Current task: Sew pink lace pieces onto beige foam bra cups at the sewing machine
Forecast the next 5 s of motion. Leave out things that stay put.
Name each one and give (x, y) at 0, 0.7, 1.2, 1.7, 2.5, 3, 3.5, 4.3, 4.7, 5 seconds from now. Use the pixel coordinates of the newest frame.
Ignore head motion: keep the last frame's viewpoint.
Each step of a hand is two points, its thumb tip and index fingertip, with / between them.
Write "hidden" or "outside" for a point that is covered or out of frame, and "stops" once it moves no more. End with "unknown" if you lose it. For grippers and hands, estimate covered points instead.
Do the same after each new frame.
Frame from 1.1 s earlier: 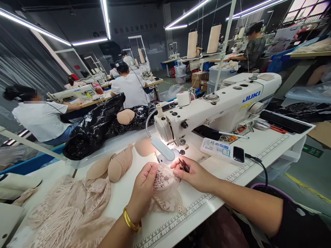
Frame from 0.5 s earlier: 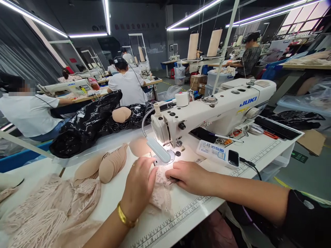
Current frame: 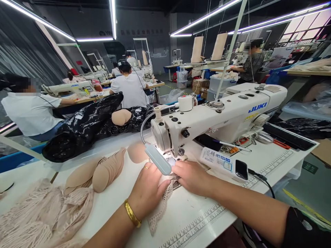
pink lace bra cup piece: (162, 198) (166, 195) (164, 191) (170, 182) (171, 178) (172, 175) stops
left hand: (169, 178)/(169, 174) (167, 181)/(171, 182) (165, 177)/(169, 178) stops

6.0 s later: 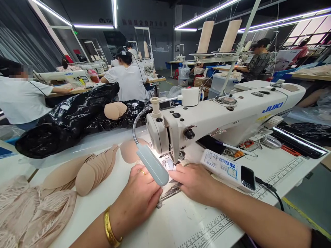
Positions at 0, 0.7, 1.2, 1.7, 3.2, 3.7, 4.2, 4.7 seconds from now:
pink lace bra cup piece: (170, 180) (171, 180) (171, 179) (171, 179) (155, 191) (175, 189) (172, 183) (171, 180)
left hand: (159, 186)/(171, 181) (157, 186)/(171, 181) (157, 186)/(170, 180) (157, 185)/(170, 180) (151, 175)/(157, 179) (155, 178)/(154, 188) (162, 187)/(169, 180) (161, 186)/(167, 179)
right hand: (185, 182)/(176, 181) (185, 183)/(176, 183) (184, 182)/(177, 183) (185, 182)/(177, 183) (182, 185)/(167, 184) (184, 175)/(179, 178) (186, 181)/(175, 183) (184, 181)/(177, 181)

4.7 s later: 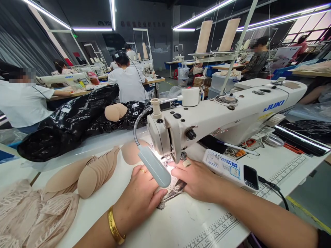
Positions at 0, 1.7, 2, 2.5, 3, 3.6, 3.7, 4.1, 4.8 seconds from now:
pink lace bra cup piece: (173, 180) (173, 183) (173, 183) (173, 182) (172, 169) (171, 164) (170, 163) (170, 162) (175, 169)
left hand: (164, 187)/(169, 180) (163, 190)/(171, 184) (164, 191)/(172, 185) (164, 190)/(169, 185) (164, 188)/(170, 184) (162, 186)/(169, 184) (162, 185)/(167, 184) (161, 177)/(166, 177) (166, 217)/(163, 224)
right hand: (186, 181)/(180, 181) (186, 181)/(176, 180) (187, 182)/(173, 182) (188, 180)/(175, 181) (189, 181)/(176, 184) (189, 181)/(173, 184) (189, 180)/(174, 182) (182, 174)/(171, 173) (192, 176)/(182, 180)

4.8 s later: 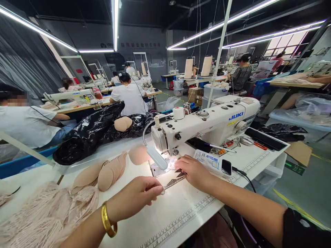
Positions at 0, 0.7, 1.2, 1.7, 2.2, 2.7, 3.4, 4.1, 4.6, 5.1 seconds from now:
pink lace bra cup piece: (172, 164) (175, 195) (174, 194) (173, 193) (173, 194) (169, 196) stops
small metal thread snips: (177, 179) (180, 176) (177, 167) (176, 167) (176, 167) (170, 178) stops
left hand: (166, 187)/(164, 195) (167, 184)/(168, 188) (164, 182)/(168, 182) (165, 179)/(167, 182) (164, 177)/(164, 184) (159, 179)/(160, 174) (161, 179)/(160, 173) (158, 179)/(157, 170) (159, 180)/(157, 170) (161, 179)/(160, 173)
right hand: (185, 168)/(177, 171) (171, 177)/(166, 174) (165, 175)/(172, 175) (164, 174)/(172, 174) (165, 172)/(172, 173) (167, 182)/(166, 178) (165, 182)/(167, 179) stops

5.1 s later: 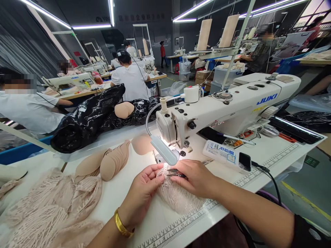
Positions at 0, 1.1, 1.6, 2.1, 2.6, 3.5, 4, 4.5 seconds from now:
pink lace bra cup piece: (177, 193) (176, 192) (176, 192) (176, 192) (176, 192) (171, 191) (161, 239) outside
small metal thread snips: (175, 173) (172, 172) (171, 170) (171, 171) (172, 171) (184, 166) (195, 165) (195, 165)
left hand: (167, 174)/(166, 167) (165, 173)/(164, 167) (164, 172)/(163, 167) (165, 173)/(163, 167) (166, 173)/(164, 167) (157, 173)/(157, 171) (168, 202)/(166, 187) (187, 241)/(178, 207)
right hand: (172, 177)/(173, 174) (171, 175)/(179, 178) (172, 172)/(180, 177) (172, 174)/(175, 176) (172, 173)/(178, 178) (180, 169)/(183, 165) (223, 186)/(216, 177) (204, 205)/(206, 205)

